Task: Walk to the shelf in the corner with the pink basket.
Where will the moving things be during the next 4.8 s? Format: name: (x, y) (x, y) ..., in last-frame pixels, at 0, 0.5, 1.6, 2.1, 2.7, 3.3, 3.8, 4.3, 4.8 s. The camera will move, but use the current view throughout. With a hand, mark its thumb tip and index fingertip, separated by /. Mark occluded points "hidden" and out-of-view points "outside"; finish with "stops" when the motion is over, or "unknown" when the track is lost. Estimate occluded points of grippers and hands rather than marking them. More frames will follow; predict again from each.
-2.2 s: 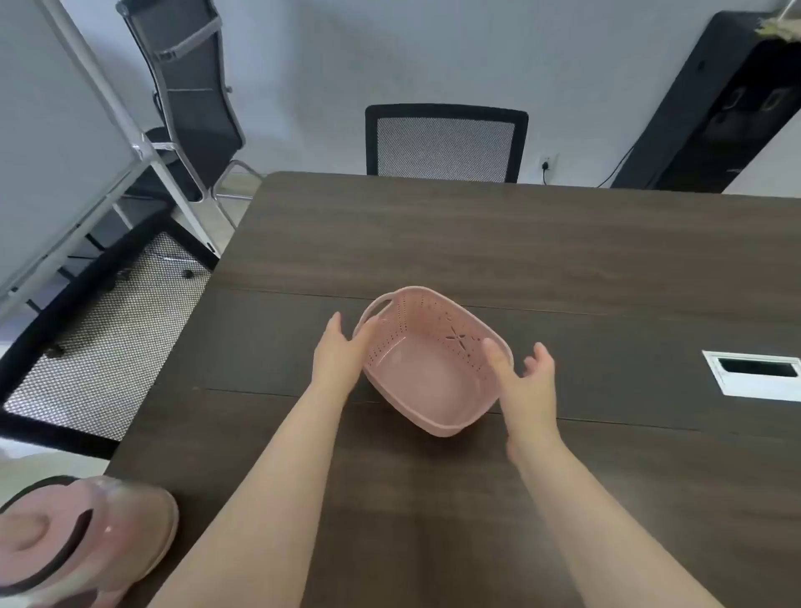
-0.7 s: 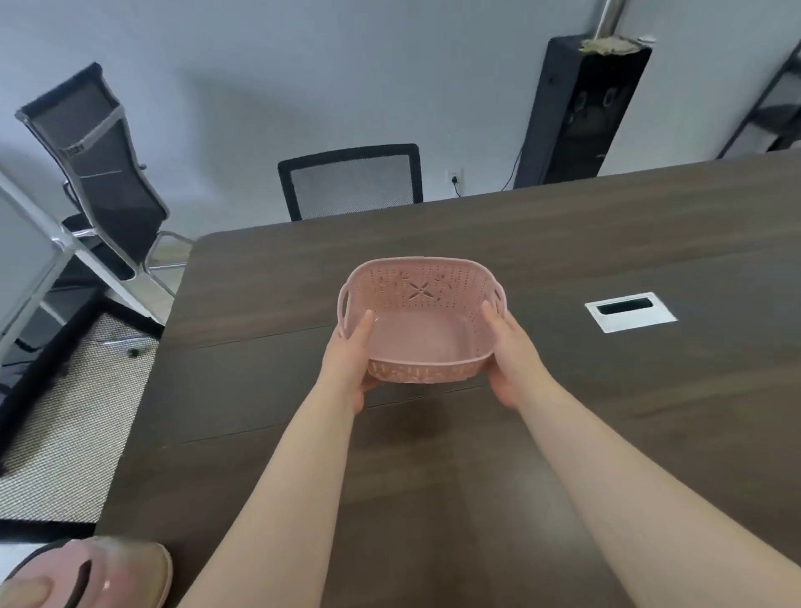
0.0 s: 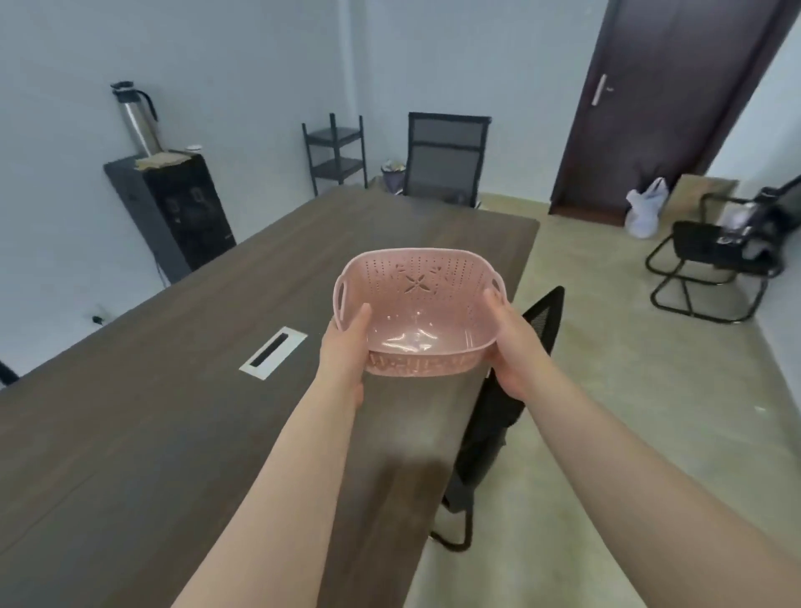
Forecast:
pink plastic basket: (419, 312) (697, 293) (732, 192) (714, 163) (682, 140) (630, 114) (591, 100) (562, 94) (519, 89)
left hand: (369, 306)/(363, 302) (645, 280)/(626, 276) (702, 180)/(685, 187) (692, 154)/(676, 164) (666, 133)/(654, 143) (616, 108)/(608, 117) (580, 96)/(571, 105) (553, 91)/(545, 100) (510, 88)/(503, 95)
right hand: (485, 291)/(469, 282) (787, 276)/(748, 275) (792, 182)/(767, 191) (753, 153)/(737, 159) (708, 132)/(698, 139) (648, 107)/(641, 113) (603, 92)/(597, 96) (572, 86)/(565, 90) (527, 84)/(522, 88)

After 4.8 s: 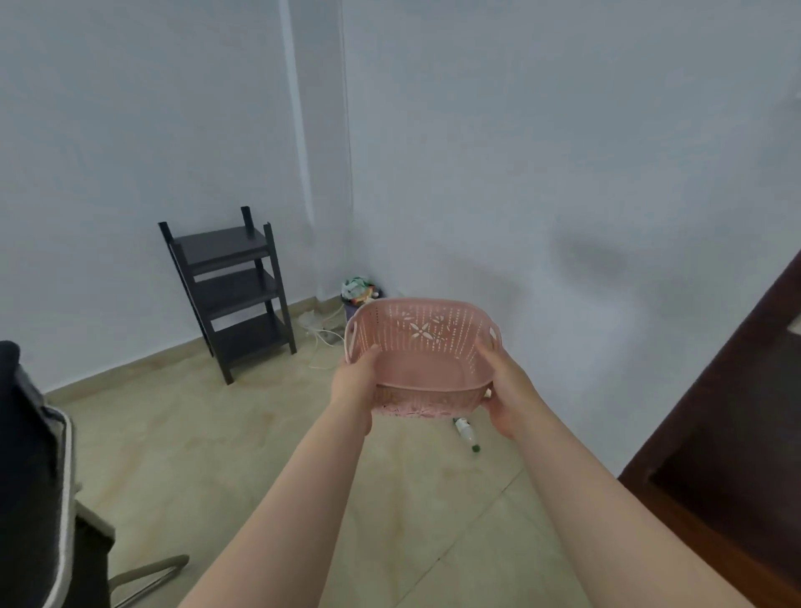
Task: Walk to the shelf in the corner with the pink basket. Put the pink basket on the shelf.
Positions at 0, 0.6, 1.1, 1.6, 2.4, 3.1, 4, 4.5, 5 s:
pink plastic basket: (423, 357) (321, 271) (299, 231) (263, 212) (216, 201) (207, 220) stops
left hand: (377, 346)/(368, 352) (287, 266)/(279, 274) (271, 224)/(263, 234) (238, 210)/(234, 218) (195, 199)/(194, 213) (197, 224)/(194, 231) (204, 227)/(196, 234) (197, 226)/(196, 232) (194, 223)/(195, 227)
right hand: (474, 337)/(470, 331) (347, 265)/(348, 254) (317, 223)/(319, 213) (279, 203)/(282, 202) (227, 183)/(228, 193) (217, 208)/(219, 214) (219, 213)/(219, 218) (221, 215)/(223, 217) (220, 212)/(223, 214)

